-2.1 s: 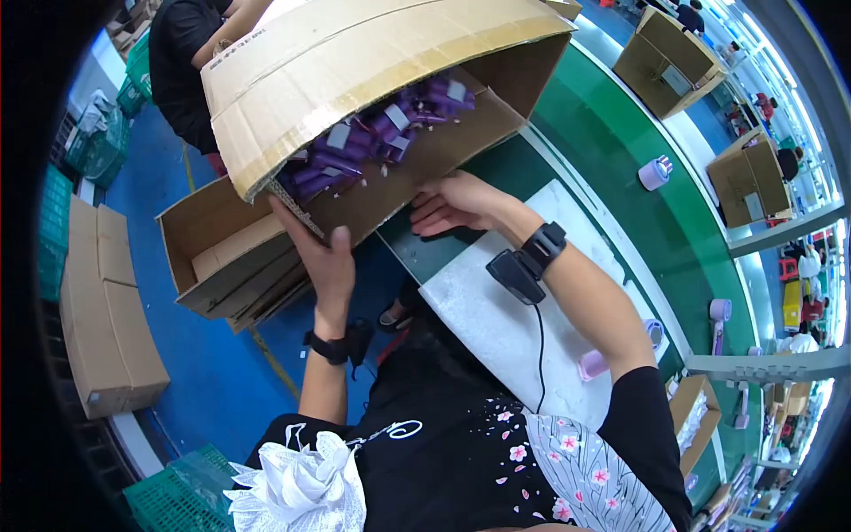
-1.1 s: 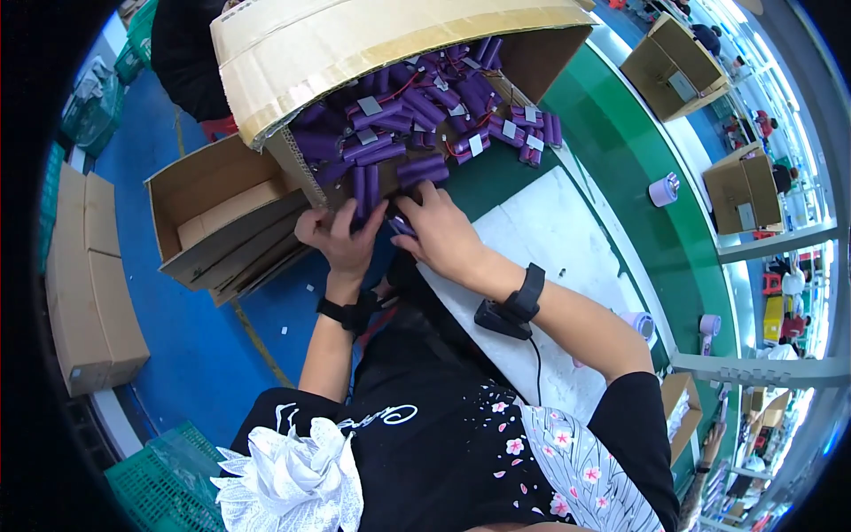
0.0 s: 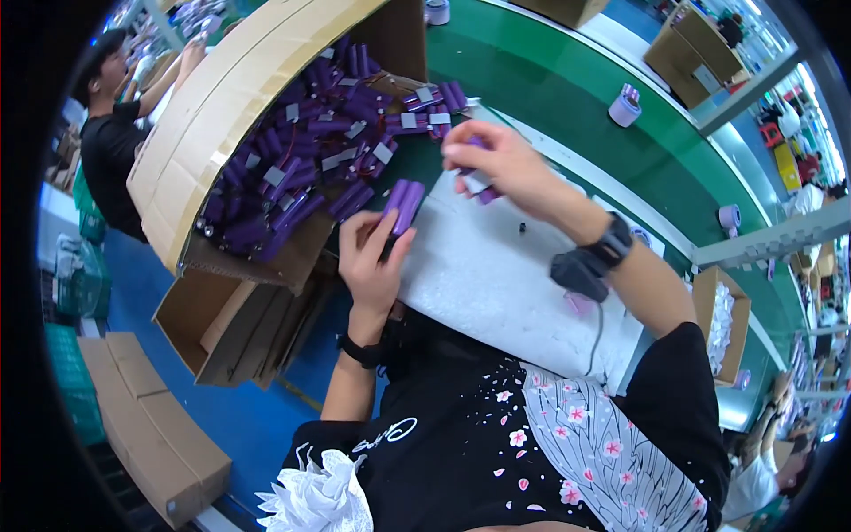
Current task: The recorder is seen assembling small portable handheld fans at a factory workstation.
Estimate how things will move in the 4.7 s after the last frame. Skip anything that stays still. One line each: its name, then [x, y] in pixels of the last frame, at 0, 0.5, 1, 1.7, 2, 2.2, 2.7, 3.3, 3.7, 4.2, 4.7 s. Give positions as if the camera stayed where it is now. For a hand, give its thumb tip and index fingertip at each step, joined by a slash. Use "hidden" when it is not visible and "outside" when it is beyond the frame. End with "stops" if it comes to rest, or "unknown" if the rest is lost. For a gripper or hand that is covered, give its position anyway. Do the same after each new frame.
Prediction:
lilac handheld fan with open handle: [609, 273] [604, 277] [600, 275] [584, 272] [585, 264] [583, 260] [583, 261] [586, 255] [588, 259] [598, 261] [608, 268]
purple battery pack: [479, 173] [637, 276] [614, 271] [584, 297] [572, 292] [570, 284] [564, 288] hidden hidden hidden [616, 298]
purple battery pack: [403, 206] [383, 200] [406, 191] stops
left hand: [399, 229]/[385, 211] [368, 222]/[368, 205] [555, 285]/[567, 259] [544, 282]/[552, 277] [537, 272]/[545, 269] [539, 270]/[546, 266] [533, 267]/[557, 271] [541, 274]/[555, 258] [563, 277]/[559, 271] [581, 259]/[564, 272] [581, 284]/[590, 273]
right hand: [449, 153]/[446, 154] [634, 234]/[631, 253] [596, 259]/[613, 249] [569, 288]/[574, 280] [561, 283]/[566, 276] [557, 278]/[562, 275] [557, 281]/[560, 281] [566, 279]/[571, 263] [565, 282]/[571, 259] [583, 280]/[587, 274] [596, 289]/[599, 283]

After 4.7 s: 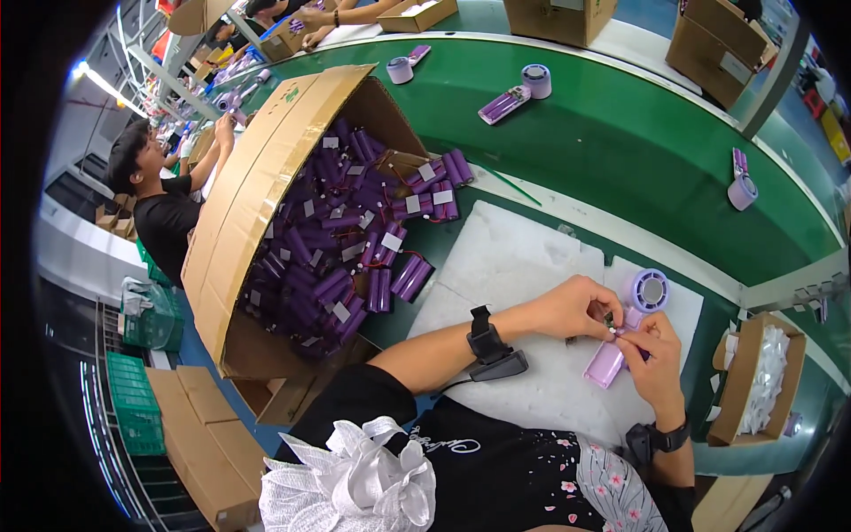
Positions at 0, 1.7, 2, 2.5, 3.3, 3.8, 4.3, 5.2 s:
lilac handheld fan with open handle: [628, 327] [601, 317] [607, 319] [606, 321] [606, 321] [605, 323] [606, 321] [596, 296]
purple battery pack: [642, 354] hidden [608, 361] [608, 358] [607, 363] [605, 366] [608, 363] [623, 336]
left hand: [605, 339]/[615, 327] [574, 323]/[594, 307] [581, 323]/[604, 303] [581, 320]/[596, 311] [579, 321]/[604, 304] [578, 325]/[604, 310] [583, 316]/[610, 314] [573, 303]/[604, 293]
right hand: [621, 344]/[624, 338] [596, 336]/[598, 329] [599, 329]/[613, 308] [601, 328]/[616, 310] [608, 327]/[617, 318] [604, 333]/[612, 323] [608, 326]/[620, 325] [622, 350]/[634, 332]

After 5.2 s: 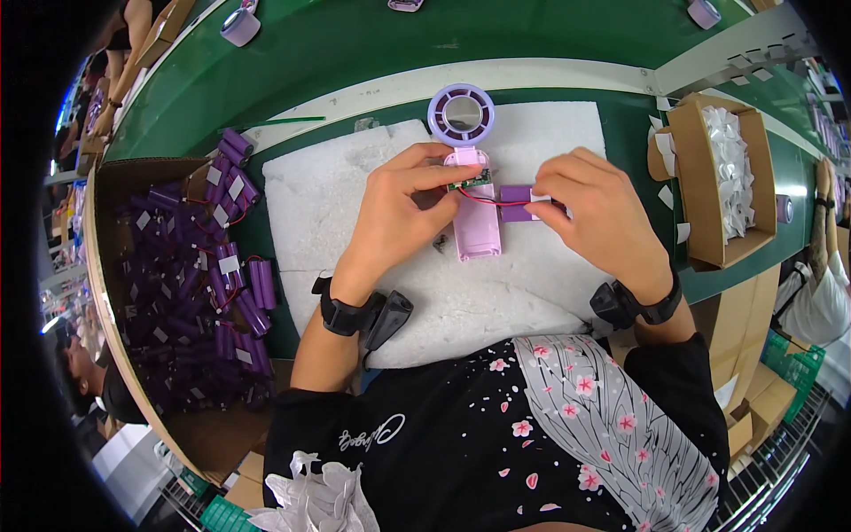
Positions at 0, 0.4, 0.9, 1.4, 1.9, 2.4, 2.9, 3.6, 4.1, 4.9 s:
purple battery pack: [529, 202] [524, 207] [520, 206] [523, 202] [535, 196] [538, 221] [527, 230] [523, 232] [496, 225] [496, 216]
small white adhesive backing paper: [540, 196] [535, 192] [536, 209] [528, 219] [624, 38] [631, 27] stops
left hand: [448, 198]/[476, 166] [449, 200]/[476, 171] [443, 199]/[473, 171] [453, 196]/[479, 168] [464, 184]/[486, 154] [458, 183]/[480, 151] [471, 190]/[482, 156] [476, 186]/[490, 155] stops
right hand: [538, 217]/[540, 191] [543, 228]/[546, 220] [539, 224]/[544, 218] [538, 217]/[541, 211] [593, 138]/[598, 111] [538, 227]/[526, 208] [557, 277]/[499, 184] [544, 266]/[508, 195] [515, 256]/[493, 201] [517, 250]/[500, 212]

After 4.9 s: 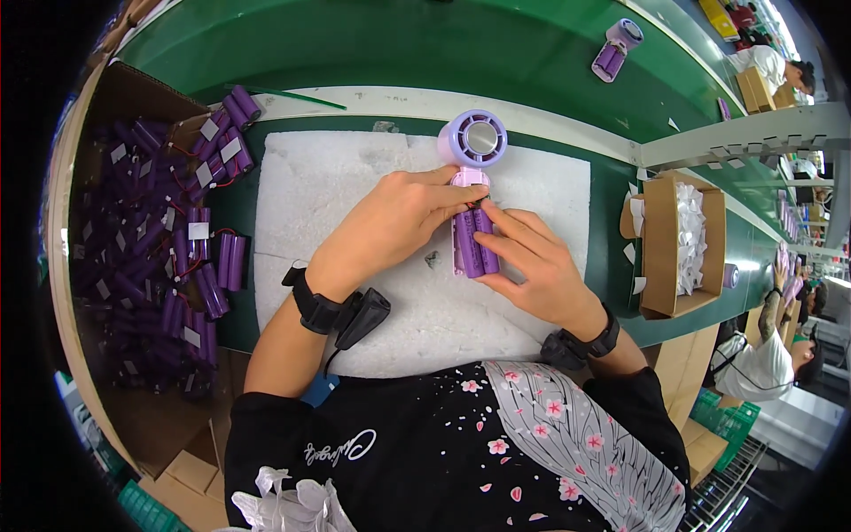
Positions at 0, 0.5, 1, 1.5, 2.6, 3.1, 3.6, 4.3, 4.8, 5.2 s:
lilac handheld fan with open handle: [472, 193] [473, 192] [473, 190] [483, 208] [659, 77] stops
lilac handheld fan with open handle: [730, 275] [730, 275] [730, 275] [730, 275] [730, 275] [730, 275] [708, 264] [520, 186] [509, 193] [508, 200]
purple battery pack: [477, 242] [476, 240] [473, 236] [480, 251] [653, 87] stops
purple battery pack: hidden hidden hidden hidden hidden hidden [397, 197] [445, 202] [504, 236] [541, 222]
left hand: [460, 208]/[483, 187] [459, 210]/[478, 188] [460, 242]/[479, 189] [475, 242]/[496, 194] [288, 156]/[272, 104] [194, 163]/[197, 170] [330, 141]/[348, 151] [417, 122]/[438, 134] [469, 165]/[486, 158] [466, 214]/[481, 192]
right hand: [486, 277]/[481, 239] [480, 277]/[486, 246] [476, 273]/[492, 223] [485, 234]/[490, 208] [520, 146]/[539, 109] [655, 203]/[662, 182] [697, 249]/[699, 251] [531, 207]/[555, 144] [490, 243]/[500, 169] [514, 221]/[516, 199]

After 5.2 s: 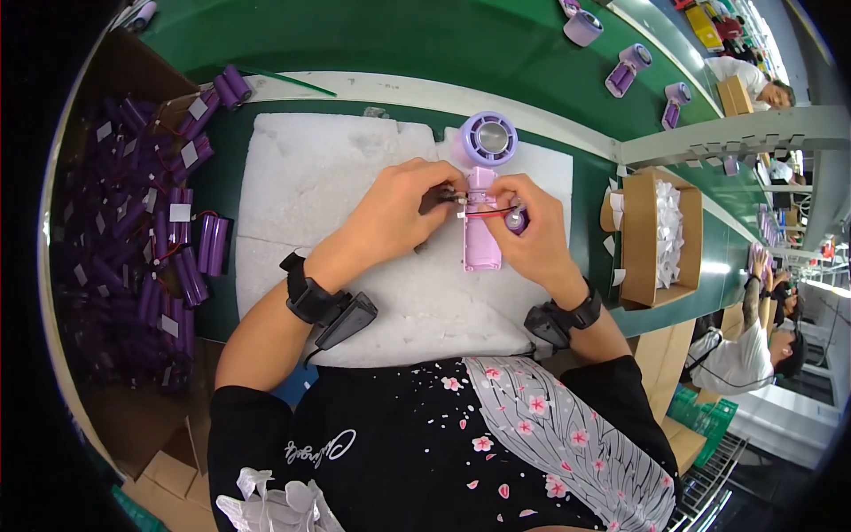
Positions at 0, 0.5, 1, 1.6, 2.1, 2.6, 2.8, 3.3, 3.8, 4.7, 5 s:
purple battery pack: [516, 215] [501, 227] [498, 234] [506, 228] [505, 222] [511, 225] [512, 223] [504, 226] [500, 224] stops
left hand: [442, 206]/[458, 185] [433, 219]/[456, 202] [435, 215]/[452, 209] [457, 214]/[457, 209] [456, 216]/[456, 211] [442, 229]/[446, 197] [437, 238]/[442, 211] [442, 226]/[447, 198] [443, 215]/[465, 183] [438, 215]/[452, 197] [446, 218]/[459, 191]
right hand: [489, 214]/[492, 192] [471, 226]/[472, 206] [468, 231]/[470, 217] [469, 226]/[473, 210] [468, 222]/[469, 211] [469, 225]/[469, 216] [469, 223]/[470, 215] [464, 223]/[467, 214] [466, 218]/[477, 192] stops

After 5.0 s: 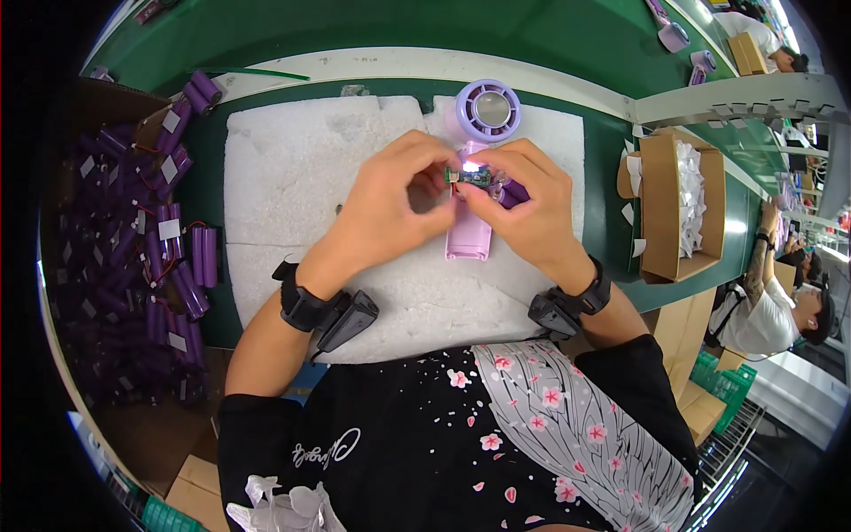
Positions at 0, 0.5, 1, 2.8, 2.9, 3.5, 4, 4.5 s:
lilac handheld fan with open handle: [476, 170] [475, 174] [474, 175] [442, 155] [443, 155] [448, 150] [456, 142] [457, 140]
purple battery pack: [512, 193] [525, 198] [516, 205] [500, 182] [500, 183] [490, 175] [494, 169] [506, 167]
left hand: [449, 196]/[461, 167] [457, 208]/[481, 162] [452, 207]/[482, 159] [419, 176]/[447, 150] [421, 178]/[448, 151] [426, 167]/[452, 143] [440, 159]/[462, 135] [439, 160]/[467, 132]
right hand: [467, 191]/[476, 161] [483, 192]/[488, 169] [484, 199]/[482, 180] [509, 184]/[507, 173] [510, 185]/[508, 175] [506, 188]/[510, 184] [510, 183]/[516, 183] [527, 173]/[528, 166]

